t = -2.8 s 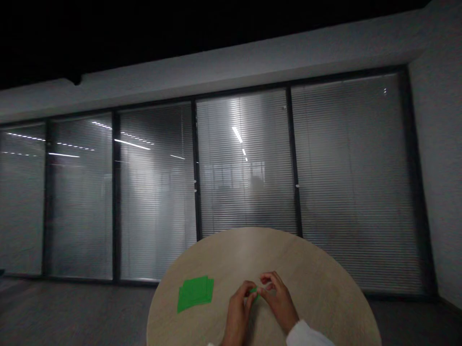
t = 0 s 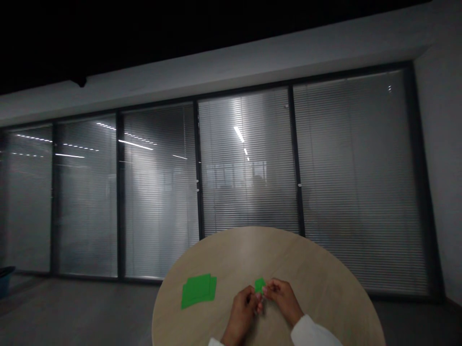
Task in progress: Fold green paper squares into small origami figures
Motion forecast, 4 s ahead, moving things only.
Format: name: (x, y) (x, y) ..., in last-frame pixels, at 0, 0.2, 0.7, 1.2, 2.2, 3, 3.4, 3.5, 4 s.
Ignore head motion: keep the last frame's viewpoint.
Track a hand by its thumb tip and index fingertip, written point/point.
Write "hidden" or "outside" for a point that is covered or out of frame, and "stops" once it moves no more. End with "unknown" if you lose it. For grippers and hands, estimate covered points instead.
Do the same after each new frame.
folded green origami paper: (260, 286) (258, 295) (258, 295) (257, 294) (251, 294) (255, 300) (257, 301) (257, 302) (258, 296)
left hand: (263, 291)/(260, 302) (261, 289)/(259, 293) (258, 288)/(258, 298) (258, 287)/(256, 302) (251, 285)/(252, 294) (256, 288)/(259, 289) (258, 289)/(261, 300) (259, 289)/(261, 301) (256, 287)/(260, 295)
right hand: (262, 287)/(265, 295) (260, 292)/(264, 298) (257, 292)/(262, 306) (253, 302)/(257, 315) (259, 309)/(254, 289) (258, 299)/(250, 297) (260, 289)/(257, 293) (260, 289)/(258, 292) (263, 284)/(261, 283)

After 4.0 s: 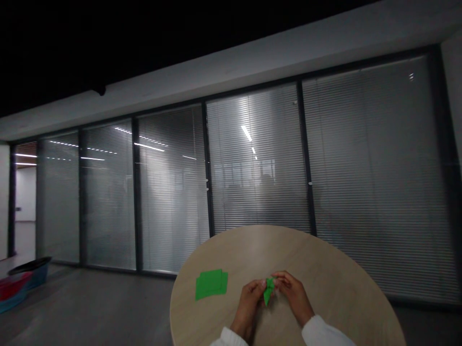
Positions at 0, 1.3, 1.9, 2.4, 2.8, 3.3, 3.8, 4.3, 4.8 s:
folded green origami paper: (269, 290) (265, 288) (267, 289) (268, 284) (276, 287) (279, 282) (266, 284) (268, 286) (266, 281)
left hand: (267, 281)/(271, 290) (268, 284)/(267, 285) (266, 281)/(264, 280) (270, 283)/(271, 297) (278, 291)/(276, 301) (268, 280)/(276, 296) (269, 285)/(271, 288) (272, 288)/(272, 295) (264, 280)/(267, 286)
right hand: (274, 279)/(272, 279) (268, 286)/(272, 294) (269, 287)/(274, 294) unknown

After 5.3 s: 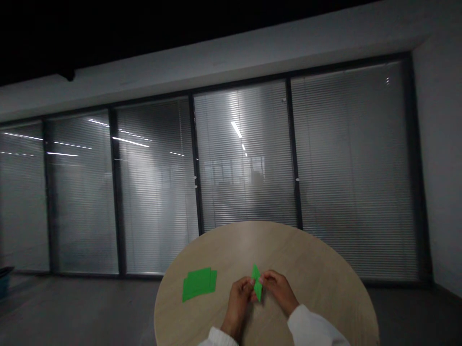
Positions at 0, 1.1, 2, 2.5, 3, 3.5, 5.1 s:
left hand: (258, 280)/(257, 293) (261, 285)/(259, 290) (257, 280)/(256, 281) (255, 281)/(255, 284) stops
right hand: (260, 278)/(261, 281) (263, 275)/(264, 283) (264, 273)/(264, 282) (256, 290)/(255, 288) (257, 290)/(257, 290) (258, 283)/(257, 287) (260, 280)/(265, 272)

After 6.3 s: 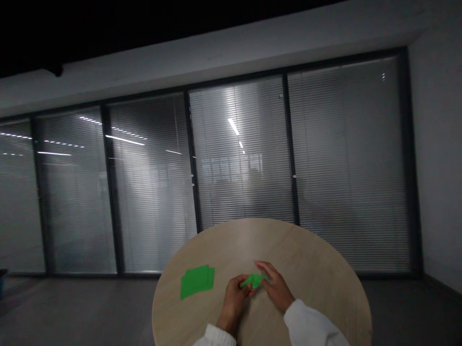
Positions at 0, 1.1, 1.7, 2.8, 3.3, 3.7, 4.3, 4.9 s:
right hand: (259, 279)/(255, 264) (257, 277)/(249, 275) (259, 278)/(256, 282) (257, 277)/(251, 280) (255, 277)/(257, 281) stops

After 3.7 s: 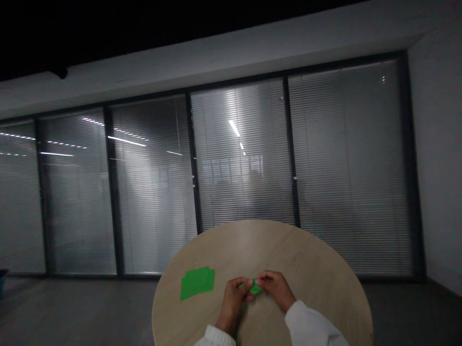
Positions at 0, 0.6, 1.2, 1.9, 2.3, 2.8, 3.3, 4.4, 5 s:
folded green origami paper: (255, 287) (256, 287) (256, 288) (256, 287) (254, 280) (249, 278) stops
left hand: (256, 281)/(255, 287) (256, 281)/(255, 288) (257, 280)/(256, 289) (254, 279)/(255, 291) (242, 269)/(250, 278) (251, 279)/(249, 275) (254, 280)/(255, 277) (258, 283)/(254, 282) (255, 282)/(251, 281)

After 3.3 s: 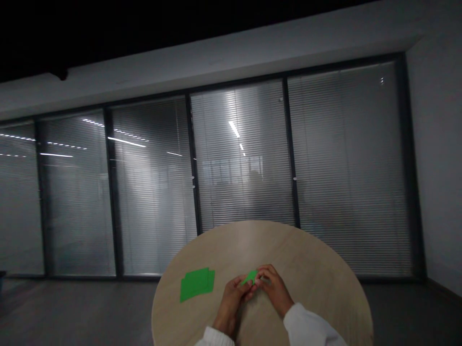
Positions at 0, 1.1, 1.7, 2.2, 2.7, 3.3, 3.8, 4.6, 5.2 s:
folded green origami paper: (250, 277) (251, 280) (251, 278) (253, 278) (254, 278) (256, 282) (256, 286) (254, 284) (254, 282)
right hand: (256, 279)/(255, 281) (255, 278)/(257, 282) (256, 279)/(260, 286) (257, 279)/(261, 290) unknown

